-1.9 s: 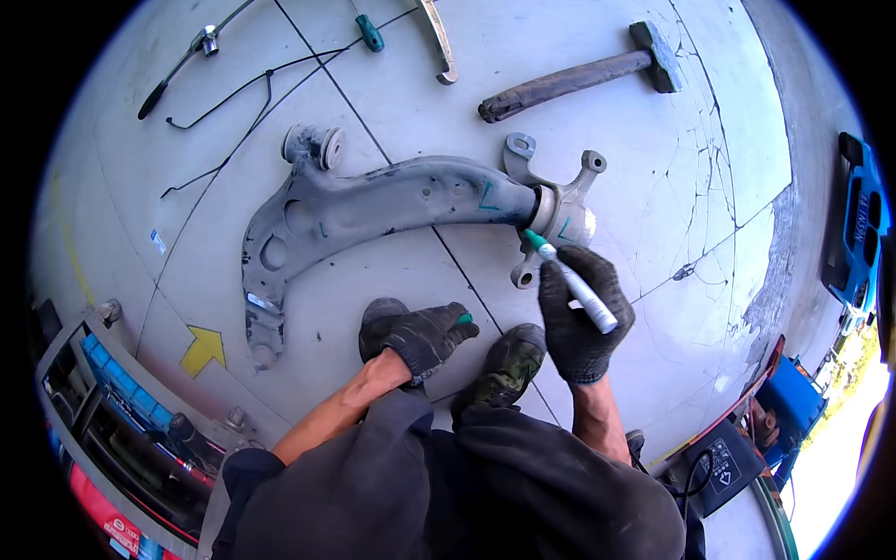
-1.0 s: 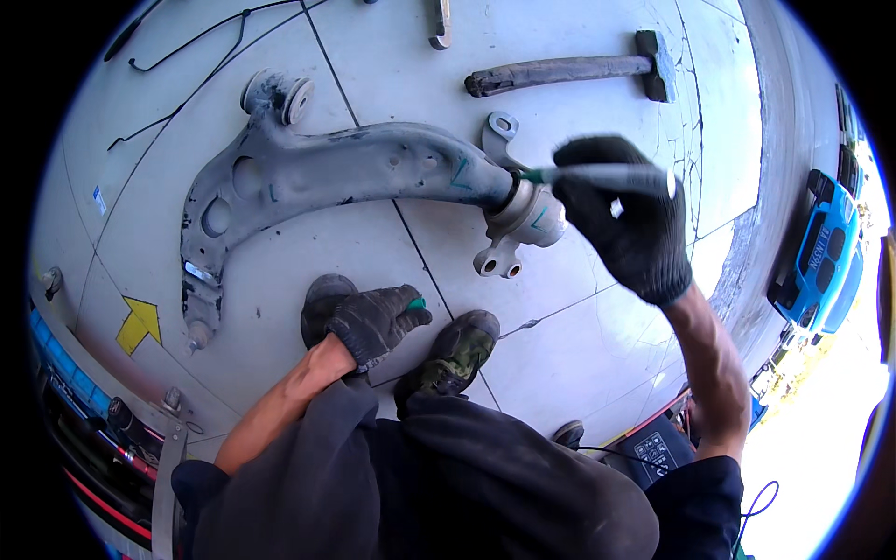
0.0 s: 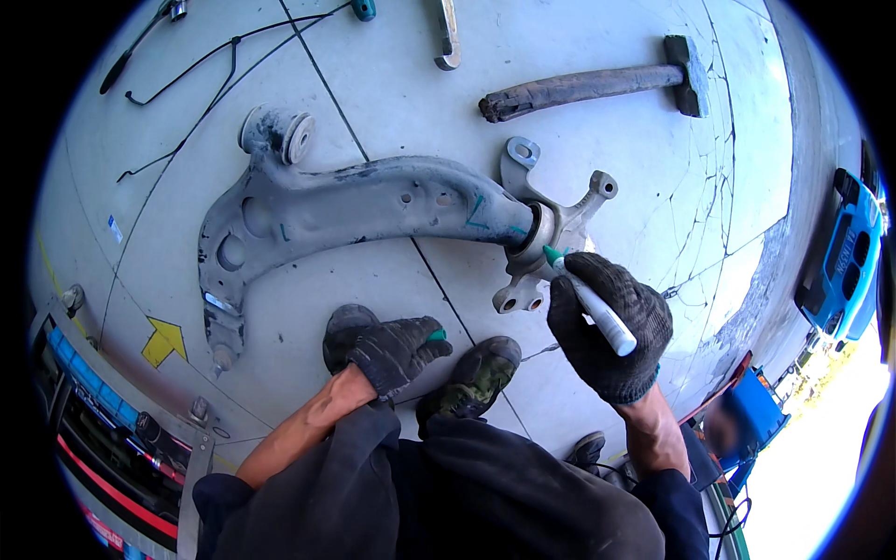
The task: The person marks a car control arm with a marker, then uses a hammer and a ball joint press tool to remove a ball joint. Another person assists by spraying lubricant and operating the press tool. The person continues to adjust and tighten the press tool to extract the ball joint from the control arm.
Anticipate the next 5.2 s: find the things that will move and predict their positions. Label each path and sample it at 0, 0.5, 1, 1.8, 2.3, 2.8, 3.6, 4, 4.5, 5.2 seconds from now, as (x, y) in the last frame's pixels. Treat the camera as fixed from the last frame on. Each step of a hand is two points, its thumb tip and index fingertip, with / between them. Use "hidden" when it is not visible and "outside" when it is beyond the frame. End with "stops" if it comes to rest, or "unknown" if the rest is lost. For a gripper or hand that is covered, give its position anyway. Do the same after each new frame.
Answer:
white marker with green tip: (592, 302) (586, 289) (579, 288) (561, 297) (667, 316) (570, 343) (540, 309) (120, 526) hidden hidden
green marker cap: (437, 336) (432, 334) (434, 337) (424, 335) (431, 334) (435, 299) (492, 285) (599, 54) hidden hidden
left hand: (444, 351)/(434, 327) (441, 350)/(432, 326) (441, 352)/(433, 328) (438, 351)/(427, 324) (436, 349)/(431, 323) (454, 350)/(458, 323) (464, 355)/(462, 338) (380, 311)/(370, 291) (378, 301)/(363, 279) (382, 290)/(363, 263)
right hand: (553, 295)/(571, 260) (555, 285)/(566, 258) (541, 288)/(556, 250) (534, 290)/(551, 254) (626, 305)/(640, 279) (559, 343)/(548, 326) (523, 311)/(504, 305) outside/(380, 550) outside outside

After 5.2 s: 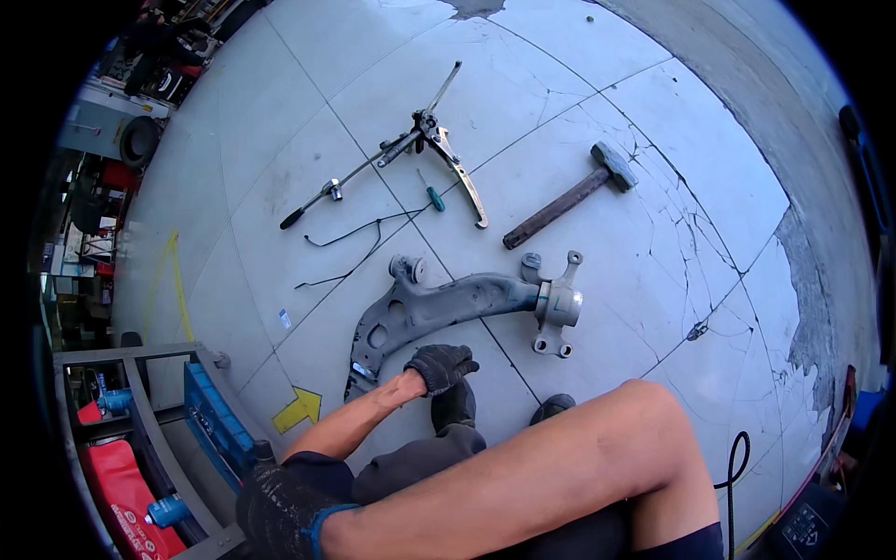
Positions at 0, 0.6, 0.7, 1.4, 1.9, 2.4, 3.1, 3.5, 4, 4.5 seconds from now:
grey car control arm: (451, 301) (451, 301) (451, 301) (451, 301) (420, 304) (376, 315) (376, 315) (374, 313) (361, 311) (345, 314)
wooden-handled sledgehammer: (573, 196) (573, 196) (573, 196) (573, 196) (573, 196) (573, 196) (573, 196) (573, 196) (590, 245) (543, 343)
left hand: (476, 368)/(465, 357) (400, 232)/(386, 214) (387, 237)/(374, 217) (429, 254)/(422, 218) (458, 321)/(455, 273) (407, 159)/(398, 145) (394, 127)/(394, 153) (429, 328)/(433, 284) (404, 313)/(406, 275) (377, 302)/(374, 265)
right hand: (341, 559)/(312, 543) (706, 418)/(708, 404) (674, 502)/(678, 489) (573, 518)/(580, 506) (519, 338)/(537, 316) (498, 362)/(507, 347) (503, 363)/(509, 351) (519, 295)/(522, 261) (560, 330)/(556, 320) (546, 339)/(580, 329)

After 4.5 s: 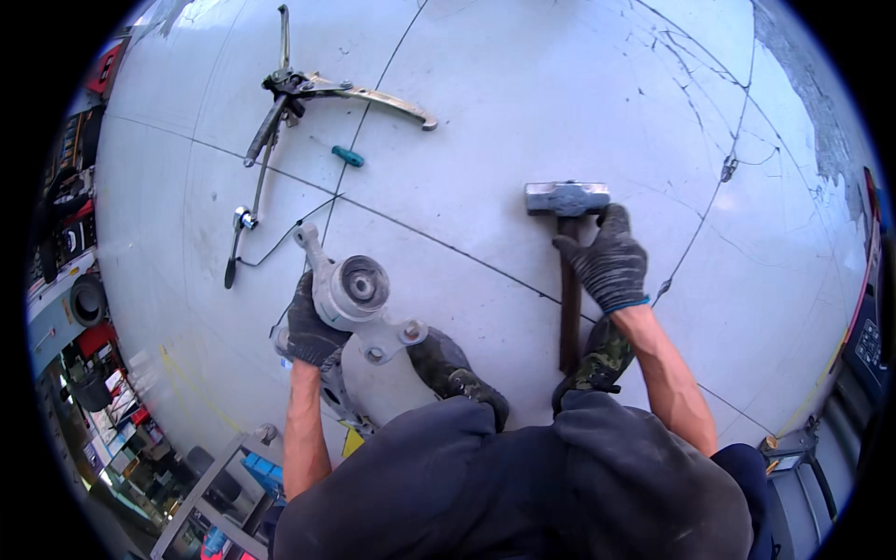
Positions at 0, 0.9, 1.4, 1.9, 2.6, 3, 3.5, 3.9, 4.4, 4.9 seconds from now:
grey car control arm: (339, 333) (375, 318) (384, 303) (381, 303) (383, 316) (387, 299) (386, 304) (379, 303) (381, 298) (371, 304)
wooden-handled sledgehammer: (570, 259) (453, 281) (464, 283) (468, 281) (697, 249) (709, 265) (702, 269) stops
three-jaw puller press tool: (286, 90) (286, 90) (286, 90) (286, 90) (286, 90) (286, 90) (286, 90) (461, 32) (482, 41) (461, 163)
left hand: (360, 308)/(332, 270) (408, 242)/(383, 202) (429, 230)/(399, 185) (421, 242)/(399, 203) (420, 278)/(404, 247) (412, 281)/(390, 253) (415, 279)/(390, 252) (412, 280)/(384, 250) stops
right hand: (569, 247)/(602, 217) (463, 285)/(441, 269) (464, 296)/(438, 272) (496, 290)/(478, 267) (719, 284)/(721, 262) (714, 285)/(720, 261) (663, 222)/(659, 195) (507, 117)/(511, 97) (481, 103)/(478, 120) (434, 219)/(440, 219)

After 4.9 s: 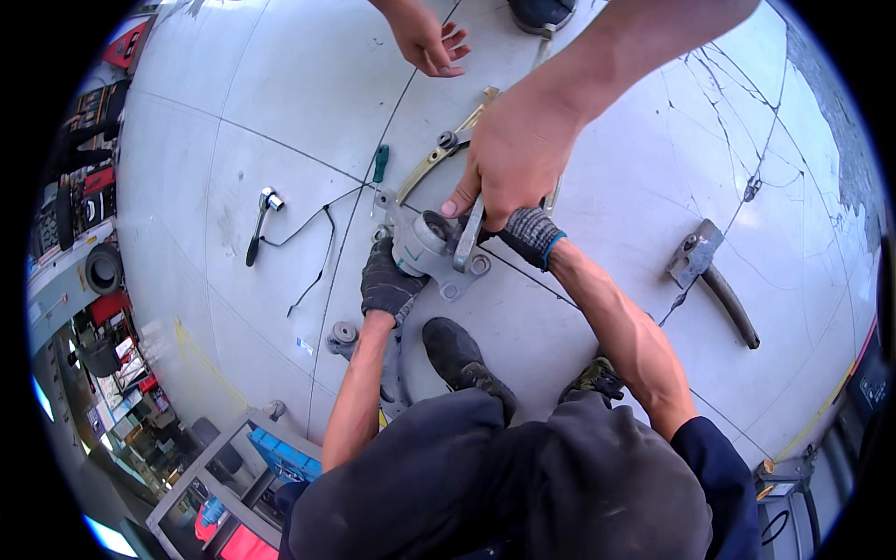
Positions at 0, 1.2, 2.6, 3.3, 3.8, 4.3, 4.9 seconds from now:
grey car control arm: (388, 294) (384, 298) (410, 303) (398, 305) (392, 306) (387, 311) (386, 310)
three-jaw puller press tool: (483, 161) (508, 153) (511, 156) (499, 139) (510, 135) (474, 162) (481, 156)
left hand: (426, 269)/(399, 239) (402, 293)/(371, 267) (475, 283)/(482, 277) (390, 288)/(386, 278) (450, 297)/(449, 288) (458, 272)/(443, 260) (446, 262)/(436, 257)
right hand: (455, 216)/(461, 215) (568, 209)/(538, 185) (512, 181)/(509, 152) (497, 182)/(496, 152) (560, 199)/(543, 185) (496, 244)/(480, 233) (513, 208)/(492, 194)

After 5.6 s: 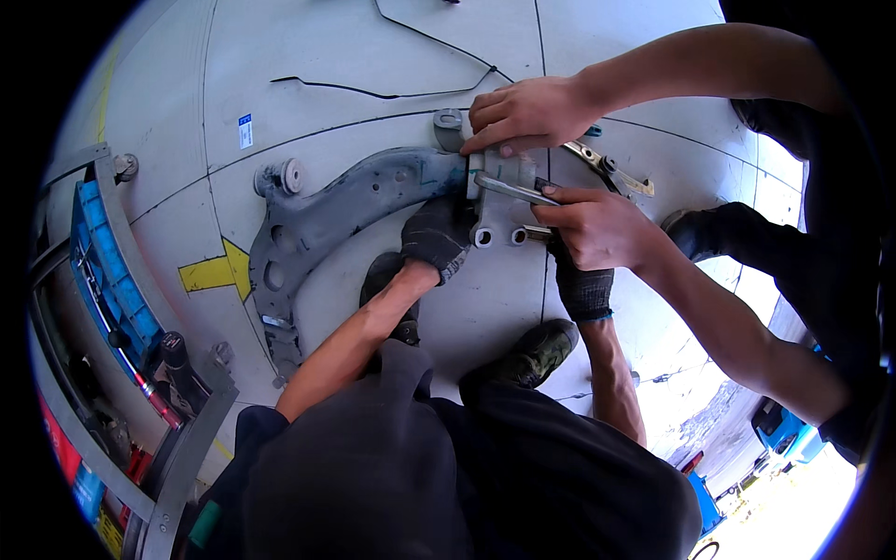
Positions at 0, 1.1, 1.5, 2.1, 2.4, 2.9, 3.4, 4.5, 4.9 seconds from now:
grey car control arm: (364, 188) (363, 190) (368, 190) (373, 183) (363, 182) (360, 187) (365, 190) (343, 205) (326, 212)
three-jaw puller press tool: (588, 196) (583, 202) (594, 204) (587, 215) (576, 210) (575, 212) (578, 212) (561, 193) (534, 175)
left hand: (474, 212)/(467, 199) (461, 214)/(455, 204) (461, 215)/(457, 206) (460, 211)/(455, 201) (449, 209)/(443, 205) (449, 211)/(445, 204) (457, 211)/(455, 202) (494, 222)/(487, 212) (412, 236)/(403, 207)
right hand: (558, 205)/(562, 202) (538, 194)/(544, 199) (539, 217)/(544, 210) (668, 232)/(650, 235) (657, 231)/(642, 244) (654, 242)/(645, 236) (653, 242)/(646, 241) (642, 218)/(634, 213) (557, 134)/(551, 131)

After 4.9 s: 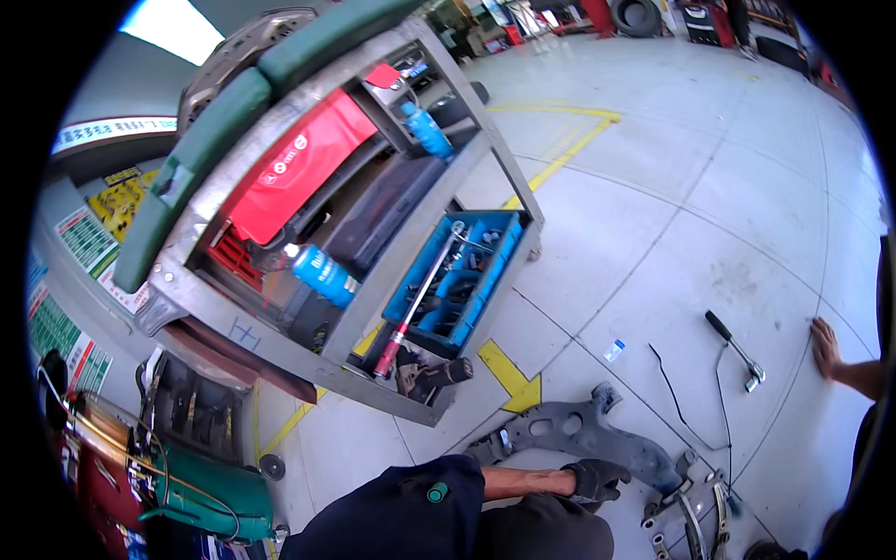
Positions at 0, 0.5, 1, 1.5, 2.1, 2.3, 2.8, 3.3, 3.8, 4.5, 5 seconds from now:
grey car control arm: (602, 438) (611, 443) (600, 440) (620, 436) (630, 449) (629, 448) (631, 449) (640, 438) hidden hidden hidden
three-jaw puller press tool: (693, 521) (704, 505) (691, 536) (691, 542) (693, 547) (693, 541) (695, 544) (697, 530) (699, 543) hidden hidden
left hand: (612, 495)/(624, 477) (583, 419)/(586, 397) (504, 470)/(506, 457) (564, 420)/(572, 409) (635, 424)/(651, 417) (634, 438)/(651, 429) (631, 449)/(645, 438) (646, 444)/(659, 432) (755, 530)/(766, 535) outside outside
right hand: (724, 507)/(723, 503) (739, 482)/(737, 478) outside outside outside outside outside outside outside (455, 409)/(455, 408) (485, 403)/(478, 401)

